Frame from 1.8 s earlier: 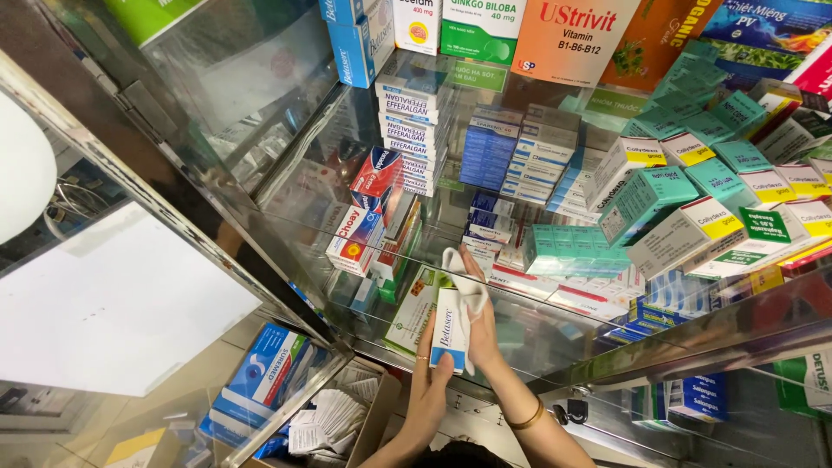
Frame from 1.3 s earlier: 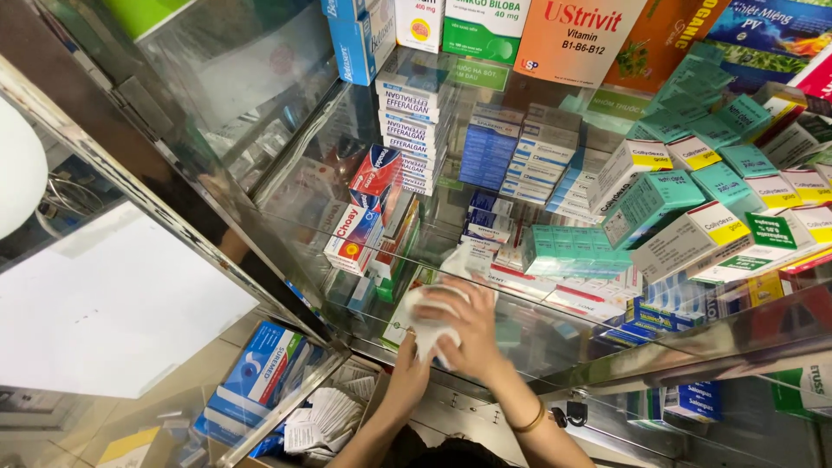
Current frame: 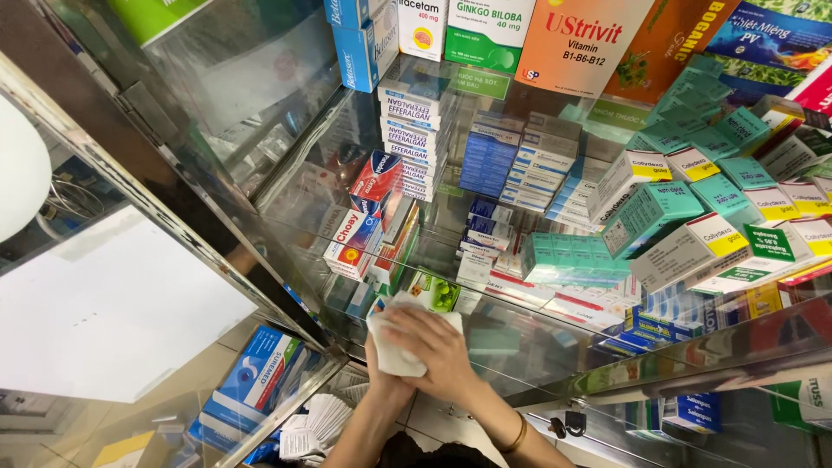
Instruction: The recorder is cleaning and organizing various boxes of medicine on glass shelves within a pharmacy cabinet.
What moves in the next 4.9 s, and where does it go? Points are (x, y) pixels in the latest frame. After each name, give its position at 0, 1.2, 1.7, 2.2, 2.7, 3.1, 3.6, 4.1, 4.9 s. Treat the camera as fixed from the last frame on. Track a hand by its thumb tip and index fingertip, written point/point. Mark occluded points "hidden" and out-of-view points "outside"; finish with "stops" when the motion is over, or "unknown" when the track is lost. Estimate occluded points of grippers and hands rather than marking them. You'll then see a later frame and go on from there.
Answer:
blue and white Betaserc box: hidden (420, 93) (414, 33) (403, 68) stops
white cleaning cloth: (400, 341) (451, 336) (448, 338) (451, 337) (456, 336) (458, 339) (453, 331) (434, 340) (451, 357)
small teal medicine box: (657, 139) (657, 139) (657, 139) (657, 139) (639, 136) (625, 133) (405, 345) (418, 310) (437, 334)
left hand: (372, 318)/(406, 309) (416, 129)/(378, 61) (408, 73)/(407, 25) (502, 90)/(488, 26) (601, 137)/(697, 134) (596, 152)/(642, 111) (396, 344)/(394, 303) (414, 318)/(417, 303) (439, 370)/(430, 304)
right hand: (391, 370)/(387, 328) (479, 311)/(463, 304) (473, 312)/(455, 304) (473, 310)/(454, 303) (482, 312)/(464, 302) (484, 312)/(465, 304) (481, 302)/(467, 302) (441, 330)/(446, 301) (445, 360)/(448, 304)

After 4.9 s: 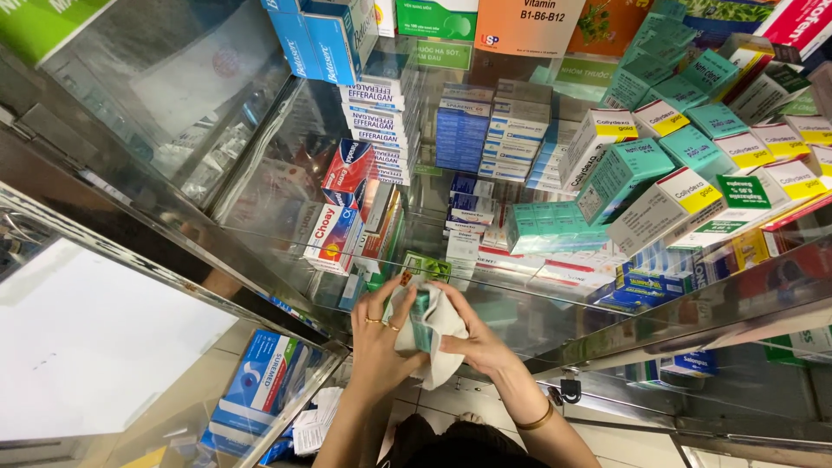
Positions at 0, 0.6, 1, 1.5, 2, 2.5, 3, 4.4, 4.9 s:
white cleaning cloth: (439, 338) (427, 334) (434, 337) (433, 331) (433, 314) (429, 315) (430, 315) (435, 317) (471, 314)
small teal medicine box: (421, 319) (413, 319) (408, 319) (390, 324) (279, 68) outside (277, 8) (287, 64) (287, 64)
small teal medicine box: hidden hidden hidden hidden (616, 82) (616, 82) (616, 82) (624, 77) (414, 325)
left hand: (429, 353)/(411, 288) (425, 348)/(407, 296) (435, 349)/(401, 301) (386, 331)/(368, 303) (293, 69)/(258, 41) (258, 30)/(260, 32) (254, 30)/(247, 17) (593, 75)/(632, 48) (386, 335)/(411, 281)
right hand: (434, 342)/(431, 286) (421, 343)/(424, 291) (430, 323)/(425, 304) (430, 329)/(426, 316) (439, 309)/(435, 298) (436, 310)/(430, 298) (437, 308)/(431, 295) (444, 311)/(439, 301) (481, 302)/(452, 293)

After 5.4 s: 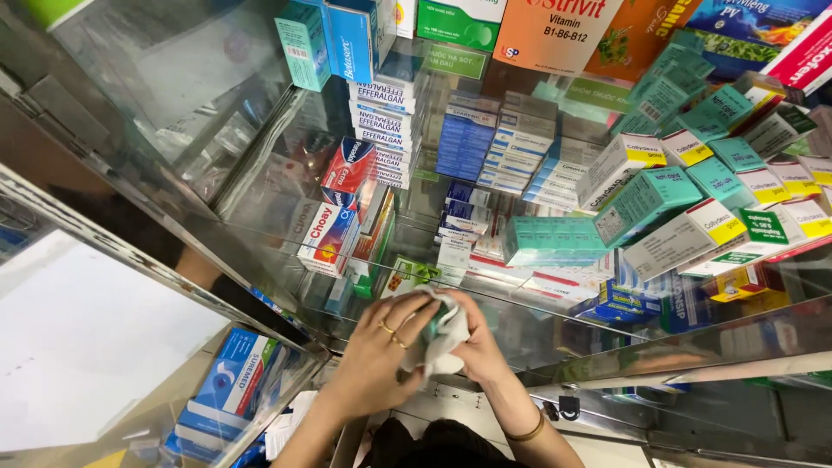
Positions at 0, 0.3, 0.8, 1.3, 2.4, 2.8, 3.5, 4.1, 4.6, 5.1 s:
white cleaning cloth: (446, 341) (442, 330) (440, 338) (443, 335) (428, 327) (423, 321) (423, 320) (450, 337) (452, 340) (442, 337)
small teal medicine box: (439, 319) (433, 307) (426, 325) (418, 344) (337, 308) (288, 74) (296, 70) stops
left hand: (421, 356)/(435, 307) (436, 348)/(425, 289) (426, 360)/(425, 298) (431, 362)/(426, 304) (341, 313)/(305, 291) (300, 82)/(274, 52) (442, 59)/(402, 40) outside/(803, 73) (762, 158)/(762, 44) (700, 151)/(696, 103)
right hand: (438, 342)/(440, 295) (446, 324)/(447, 300) (444, 308)/(439, 296) (446, 308)/(432, 302) (434, 324)/(432, 310) (430, 315)/(427, 305) (429, 317)/(426, 308) (434, 319)/(429, 305) (438, 321)/(434, 297) (438, 323)/(432, 310)

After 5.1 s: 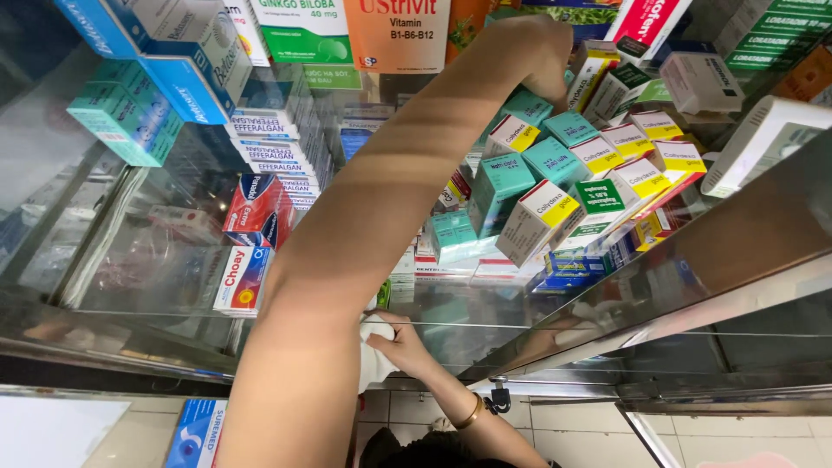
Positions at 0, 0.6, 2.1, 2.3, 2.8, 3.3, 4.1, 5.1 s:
white cleaning cloth: (374, 351) (361, 343) (375, 326) (385, 328) (360, 368) (375, 357) (380, 345) (375, 358)
small teal medicine box: hidden (507, 47) hidden (242, 401) (339, 337) (348, 340) (339, 346) (333, 338)
small teal medicine box: hidden (415, 148) (395, 143) stops
left hand: (557, 120)/(546, 74) (447, 147)/(424, 102) unknown
right hand: (368, 338)/(360, 327) (366, 338)/(359, 331) (399, 302)/(384, 296) (406, 291)/(374, 291) (355, 358)/(351, 311) (372, 336)/(363, 310) (374, 316)/(368, 308) (371, 343)/(364, 334)

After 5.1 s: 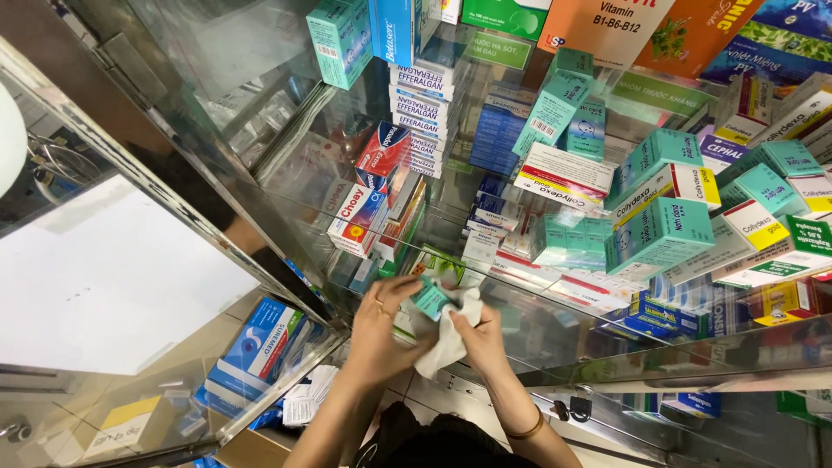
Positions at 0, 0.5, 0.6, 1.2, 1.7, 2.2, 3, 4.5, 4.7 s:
white cleaning cloth: (451, 333) (454, 313) (456, 311) (454, 311) (451, 311) (473, 312) (468, 322) (476, 333) (469, 333)
small teal medicine box: (432, 299) (359, 293) (328, 280) (321, 60) (328, 60) (330, 68) stops
small teal medicine box: (553, 113) (553, 113) (553, 113) (553, 113) (553, 113) (561, 105) (442, 346) (452, 338) (446, 324)
left hand: (427, 332)/(411, 285) (361, 302)/(335, 284) (331, 283)/(289, 270) (336, 70)/(302, 37) (319, 75)/(303, 17) (585, 117)/(565, 60) (434, 344)/(422, 322) (457, 363)/(454, 307) (451, 359)/(448, 300)
right hand: (452, 317)/(447, 307) (464, 303)/(461, 286) (466, 296)/(462, 281) (463, 292)/(457, 283) (463, 291)/(458, 283) (499, 287)/(478, 276) (495, 294)/(461, 285) (471, 305)/(456, 296) (451, 327)/(454, 296)

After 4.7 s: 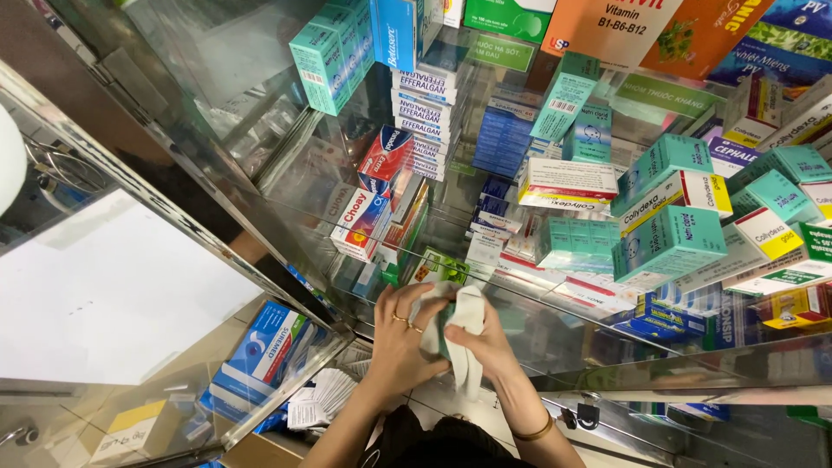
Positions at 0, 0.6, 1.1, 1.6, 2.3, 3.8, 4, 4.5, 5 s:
white cleaning cloth: (465, 334) (448, 323) (464, 340) (440, 349) (447, 321) (451, 319) (453, 318) (458, 318) (456, 347)
small teal medicine box: (442, 325) (441, 323) (439, 320) (412, 300) (296, 103) (303, 91) stops
small teal medicine box: (566, 97) (566, 97) (566, 97) (566, 97) (566, 97) (570, 107) (561, 107) (430, 383) (443, 327)
left hand: (447, 360)/(443, 301) (438, 339)/(433, 300) (450, 343)/(429, 297) (416, 320)/(402, 291) (310, 120)/(274, 83) (525, 91)/(581, 53) (508, 91)/(564, 55) (415, 389)/(429, 360) (431, 321)/(442, 297)
right hand: (447, 328)/(450, 296) (432, 323)/(445, 285) (457, 309)/(440, 297) (430, 333)/(428, 311) (448, 302)/(447, 288) (462, 294)/(449, 283) (468, 295)/(453, 284) (500, 293)/(465, 276) (449, 329)/(443, 292)

